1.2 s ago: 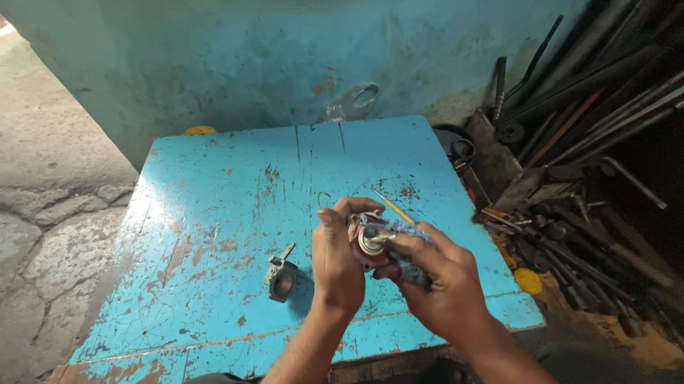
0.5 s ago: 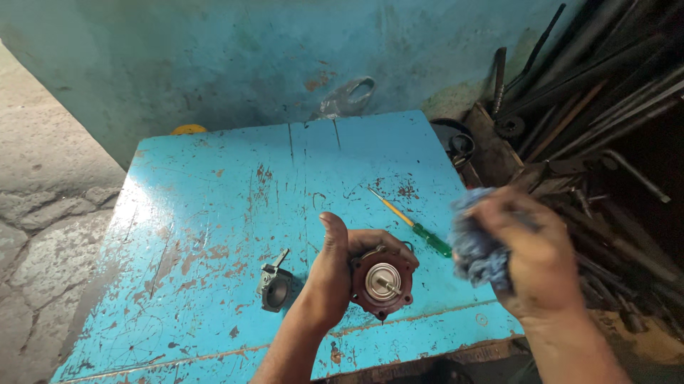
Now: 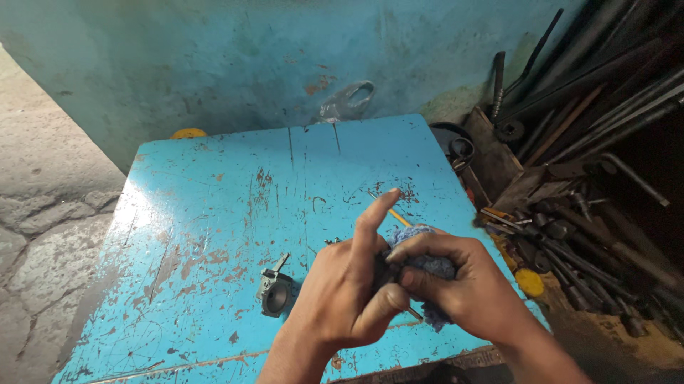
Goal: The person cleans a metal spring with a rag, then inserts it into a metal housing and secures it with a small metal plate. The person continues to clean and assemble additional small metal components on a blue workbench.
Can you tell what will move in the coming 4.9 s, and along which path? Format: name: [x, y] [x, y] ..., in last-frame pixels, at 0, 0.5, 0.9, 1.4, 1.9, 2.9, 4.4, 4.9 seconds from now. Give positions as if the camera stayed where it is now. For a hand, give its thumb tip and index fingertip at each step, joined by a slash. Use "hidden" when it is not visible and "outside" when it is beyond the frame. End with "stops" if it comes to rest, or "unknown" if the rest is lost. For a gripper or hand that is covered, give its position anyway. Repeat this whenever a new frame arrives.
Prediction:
red diaphragm assembly with metal disc and stem: [383, 273] [376, 277] [389, 288] [393, 282] [390, 284] [389, 272] [368, 251] [369, 254]
blue rag: [427, 267] [460, 245] [423, 259] [415, 250] [431, 267] [442, 262] [457, 264] [425, 267]
left hand: [414, 289]/[385, 190] [305, 217]/[373, 196] [341, 228]/[386, 196] [370, 235]/[373, 195] [357, 216]/[386, 192] [344, 208]/[391, 204] [317, 211]/[387, 218] [324, 217]/[387, 228]
right hand: [400, 280]/[394, 264] [455, 235]/[446, 197] [401, 276]/[395, 248] [398, 234]/[391, 242] [412, 251]/[414, 246] [416, 240]/[417, 228] [435, 241]/[430, 232] [393, 266]/[393, 254]

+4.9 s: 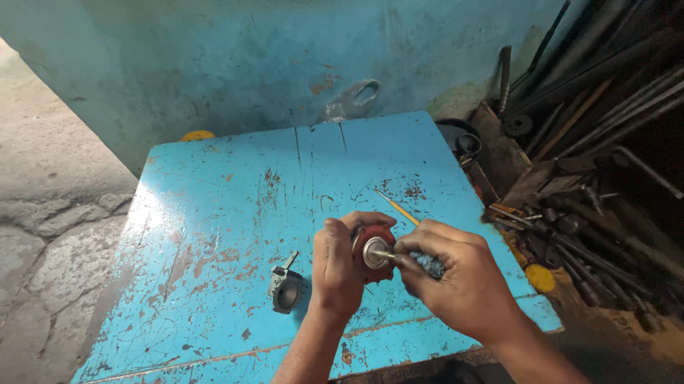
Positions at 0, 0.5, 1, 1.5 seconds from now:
red diaphragm assembly with metal disc and stem: [374, 252] [383, 263] [369, 248] [374, 242]
blue rag: [430, 263] [430, 259] [470, 286] [453, 281]
left hand: [329, 216]/[391, 225] [340, 226]/[395, 235] [304, 221]/[378, 216] [309, 214]/[380, 216]
right hand: [397, 263]/[397, 251] [398, 254]/[400, 241] [439, 251]/[432, 247] [417, 260]/[411, 245]

